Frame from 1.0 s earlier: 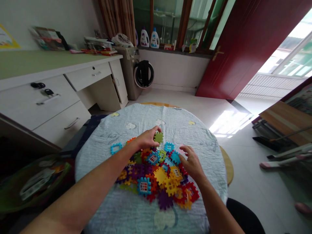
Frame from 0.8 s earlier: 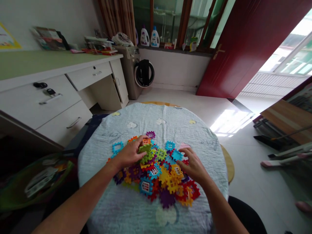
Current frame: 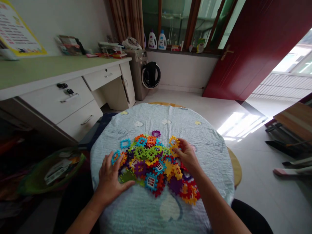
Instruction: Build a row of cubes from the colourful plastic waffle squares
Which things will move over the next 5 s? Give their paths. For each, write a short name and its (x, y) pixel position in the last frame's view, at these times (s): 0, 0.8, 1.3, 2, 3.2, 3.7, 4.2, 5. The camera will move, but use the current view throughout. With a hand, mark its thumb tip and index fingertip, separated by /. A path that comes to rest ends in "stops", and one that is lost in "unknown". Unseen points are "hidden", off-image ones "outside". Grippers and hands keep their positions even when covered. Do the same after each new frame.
pile of colourful waffle squares: (155, 165) (157, 161) (162, 157) (162, 158) (170, 165) (161, 167) (161, 168) (159, 163)
left hand: (131, 178)/(123, 155) (154, 176)/(143, 149) (170, 155)/(162, 132) (147, 135)/(143, 131) (178, 136)/(179, 132) (168, 134)/(168, 134) (164, 139)/(163, 133) (159, 182)/(161, 163)
right hand: (174, 148)/(175, 141) (167, 177)/(165, 151) (172, 154)/(175, 139) (183, 149)/(185, 143) (188, 148)/(184, 142) (176, 155)/(172, 144) (191, 161)/(192, 152) (189, 192)/(187, 162)

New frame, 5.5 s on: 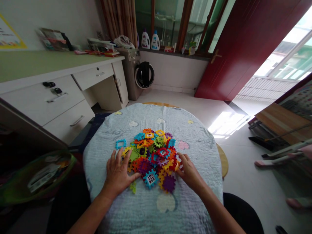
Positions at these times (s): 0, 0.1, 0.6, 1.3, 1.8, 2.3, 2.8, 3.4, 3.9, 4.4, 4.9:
red waffle window square: (163, 153) (163, 153) (164, 151) (184, 145) (186, 148) (185, 147) (185, 147) (185, 147) (185, 147) (185, 147) hidden
red waffle window square: hidden hidden hidden hidden hidden hidden hidden hidden hidden (175, 150) (181, 146)
blue waffle window square: hidden hidden hidden (166, 151) (166, 151) (166, 151) (169, 146) (161, 152) (160, 156) stops
left hand: (137, 170)/(131, 151) (137, 167)/(130, 148) (133, 163)/(129, 150) (132, 162)/(127, 150) (124, 150)/(120, 143) (123, 146)/(123, 143) (126, 146)/(125, 144) stops
right hand: (180, 169)/(174, 154) (180, 167)/(175, 153) (167, 155)/(166, 148) (187, 147)/(183, 146) (186, 153)/(184, 144) (178, 151)/(176, 144) (173, 148)/(171, 146) (164, 156)/(162, 153) (179, 156)/(177, 152) (175, 152)/(173, 149) (183, 146)/(183, 146)

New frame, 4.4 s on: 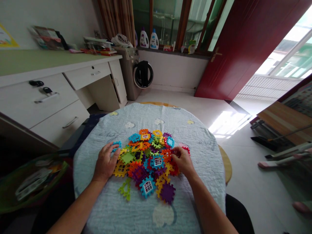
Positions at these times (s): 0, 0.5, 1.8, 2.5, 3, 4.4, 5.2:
red waffle window square: (186, 150) hidden (184, 151) (184, 149) (194, 131) (192, 132) (193, 133)
red waffle window square: (174, 153) (180, 149) (184, 148) hidden hidden hidden hidden
right hand: (173, 155)/(172, 152) (182, 149)/(183, 149) (185, 155)/(180, 147) (183, 156)/(182, 149) (195, 137)/(191, 131) (191, 134)/(192, 131) (169, 148)/(167, 141)

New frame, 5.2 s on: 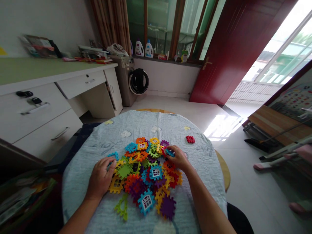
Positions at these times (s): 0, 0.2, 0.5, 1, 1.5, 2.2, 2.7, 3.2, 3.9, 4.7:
blue waffle window square: (169, 152) (176, 151) (179, 153) (176, 154) (176, 154) (176, 154) (176, 154) (176, 154) (175, 153) (179, 137)
blue waffle window square: (156, 172) (156, 172) (156, 172) (156, 172) (156, 172) (154, 172) (184, 162) (185, 157) hidden hidden
left hand: (116, 162)/(116, 161) (116, 162)/(116, 160) (114, 162)/(115, 159) (116, 162)/(117, 160) (121, 152)/(122, 151) (118, 151)/(119, 152) stops
right hand: (167, 156)/(165, 150) (173, 153)/(172, 148) (178, 151)/(181, 145) (182, 151)/(178, 146) (181, 152)/(178, 150) (156, 173)/(152, 171) (184, 161)/(184, 156) (182, 161)/(185, 156) (175, 155)/(178, 151) (181, 143)/(177, 135)

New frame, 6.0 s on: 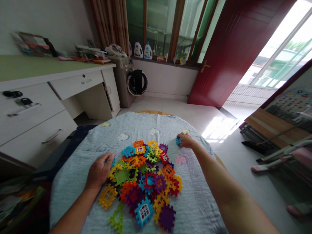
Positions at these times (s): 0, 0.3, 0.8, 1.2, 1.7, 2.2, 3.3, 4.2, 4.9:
right hand: (181, 146)/(176, 138) (186, 143)/(181, 132) (191, 147)/(187, 141) (192, 147)/(186, 140) (191, 146)/(185, 137) (181, 147)/(176, 139) (144, 163)/(141, 164) (176, 167)/(170, 162) (177, 164)/(174, 161)

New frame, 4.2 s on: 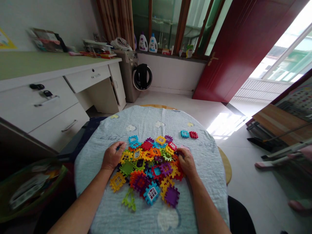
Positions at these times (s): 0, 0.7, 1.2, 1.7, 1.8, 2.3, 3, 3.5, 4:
orange waffle window square: (172, 160) (172, 160) (172, 160) (178, 169) (179, 168) (186, 153) (183, 161) (184, 154) (181, 155)
right hand: (180, 156)/(175, 151) (181, 153)/(178, 151) (180, 158)/(176, 155) (179, 176)/(175, 163) (179, 176)/(176, 163) (186, 155)/(183, 153) (181, 166)/(182, 155) (184, 153)/(185, 149) (137, 189)/(137, 174)

